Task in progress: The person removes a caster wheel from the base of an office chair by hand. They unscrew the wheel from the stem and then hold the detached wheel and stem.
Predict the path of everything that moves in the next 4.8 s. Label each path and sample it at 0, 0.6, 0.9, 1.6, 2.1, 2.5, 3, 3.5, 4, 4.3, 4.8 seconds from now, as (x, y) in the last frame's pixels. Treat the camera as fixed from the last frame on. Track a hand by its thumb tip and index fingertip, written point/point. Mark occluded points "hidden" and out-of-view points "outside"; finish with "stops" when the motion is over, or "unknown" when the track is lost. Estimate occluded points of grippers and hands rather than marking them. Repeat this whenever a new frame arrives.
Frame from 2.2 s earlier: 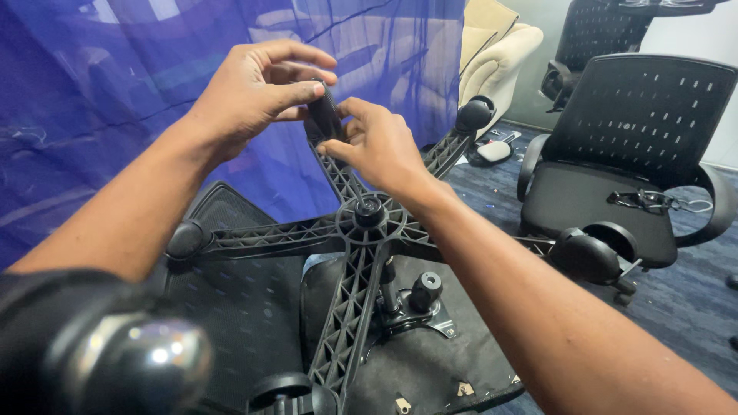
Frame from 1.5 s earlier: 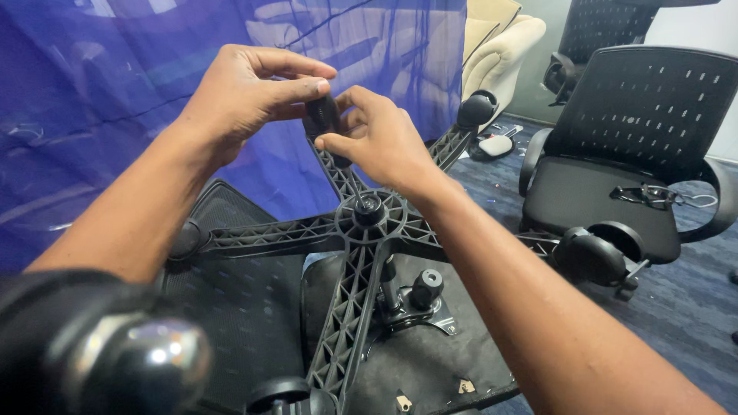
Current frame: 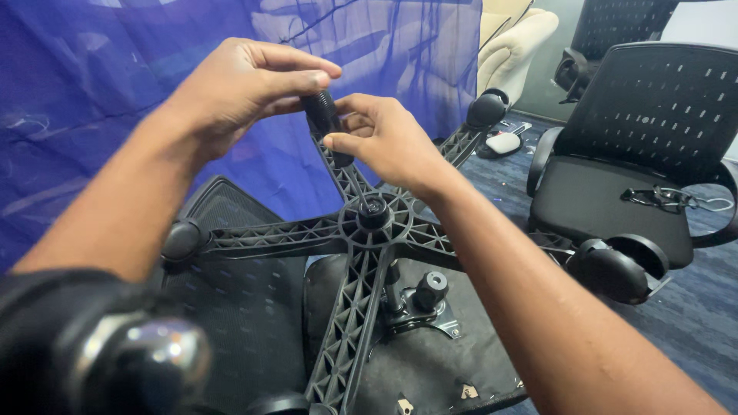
left hand: (317, 82)/(330, 74) (323, 97)/(336, 71) (322, 89)/(331, 72) (323, 92)/(332, 72) (328, 91)/(333, 73) (324, 84)/(326, 71) (315, 82)/(320, 72) (322, 88)/(331, 60) (328, 87)/(337, 70) (334, 93)/(345, 76) (339, 88)/(345, 71)
right hand: (326, 141)/(324, 116) (330, 140)/(322, 115) (323, 140)/(334, 107) (321, 141)/(338, 116) (317, 137)/(342, 109) (327, 136)/(329, 115) (331, 143)/(323, 119) (333, 142)/(333, 123) (332, 152)/(341, 135) (333, 151)/(338, 130) (339, 153)/(343, 139)

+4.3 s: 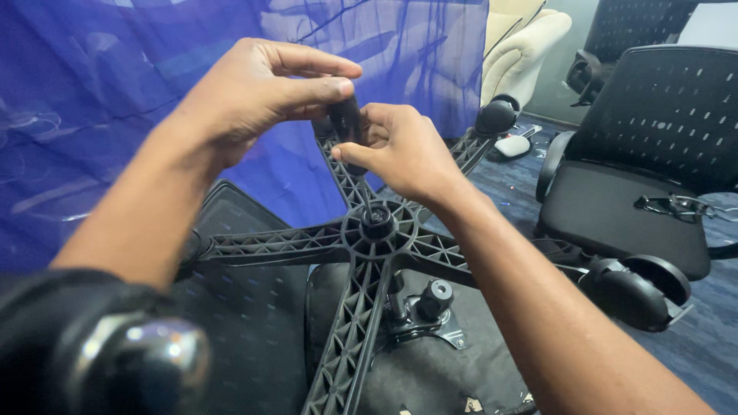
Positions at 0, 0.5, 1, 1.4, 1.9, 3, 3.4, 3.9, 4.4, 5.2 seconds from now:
black-handled screwdriver: (351, 131) (347, 129) (354, 129) (348, 129) (351, 123) (354, 127) (350, 128) (358, 128) (369, 121) (358, 130)
left hand: (342, 92)/(353, 75) (347, 87)/(354, 69) (337, 101)/(359, 70) (349, 94)/(359, 66) (349, 79)/(354, 65) (335, 79)/(349, 60) (344, 82)/(344, 60) (334, 82)/(358, 59) (370, 140)/(366, 123) (367, 157)/(371, 131)
right hand: (340, 153)/(346, 130) (346, 154)/(350, 140) (344, 153)/(346, 132) (338, 152)/(361, 135) (326, 124)/(366, 93) (329, 109)/(329, 88) (322, 126)/(340, 113) (337, 109)/(345, 94) (333, 103)/(381, 82) (328, 90)/(331, 45)

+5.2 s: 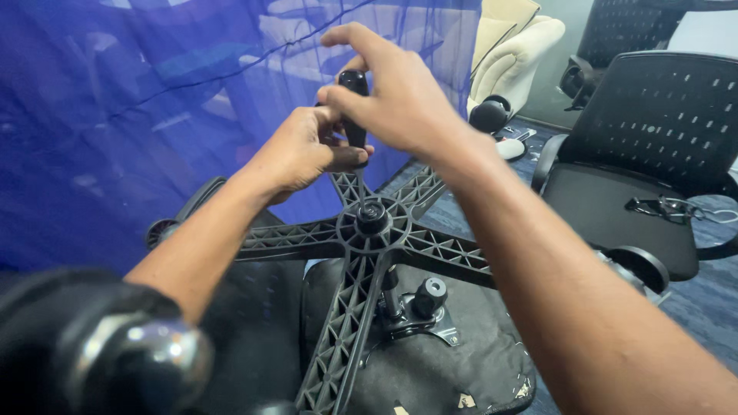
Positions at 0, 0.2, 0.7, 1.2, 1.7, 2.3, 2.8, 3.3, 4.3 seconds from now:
black-handled screwdriver: (355, 129) (351, 129) (350, 128) (360, 130) (360, 122) (355, 129) (344, 127) (337, 126) (362, 124)
left hand: (363, 155)/(367, 131) (354, 153)/(361, 114) (358, 151)/(363, 123) (364, 141)/(356, 127) (380, 140)/(356, 121) (370, 154)/(371, 136) (351, 130)/(339, 99) (347, 106)/(333, 86) (352, 93)/(375, 68)
right hand: (327, 90)/(330, 47) (342, 81)/(325, 74) (336, 85)/(323, 77) (336, 89)/(339, 74) (331, 70)/(351, 63) (327, 85)/(354, 72) (350, 100)/(331, 60) (334, 153)/(344, 139) (344, 143)/(340, 129)

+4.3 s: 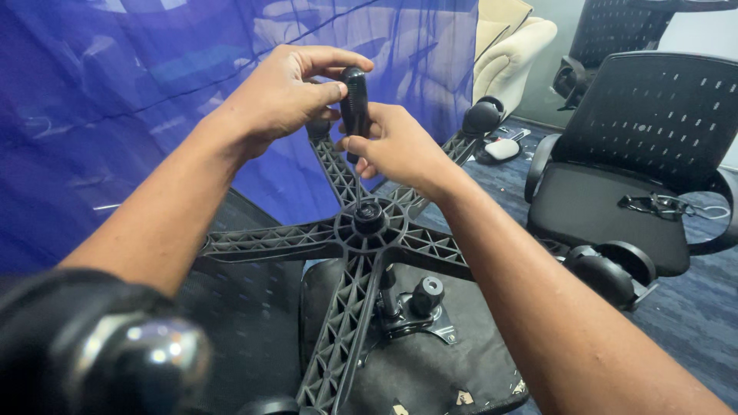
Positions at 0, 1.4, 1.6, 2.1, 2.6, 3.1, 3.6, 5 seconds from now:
left hand: (347, 95)/(369, 71) (343, 77)/(341, 58) (343, 80)/(344, 67) (339, 80)/(350, 68) (343, 79)/(340, 66) (346, 79)/(339, 65) (352, 84)/(352, 69) (353, 87)/(355, 77)
right hand: (339, 144)/(335, 130) (332, 153)/(340, 146) (337, 149)/(333, 145) (334, 150)/(331, 139) (328, 149)/(325, 139) (328, 150)/(330, 143) (333, 147)/(349, 142) (337, 159)/(339, 146)

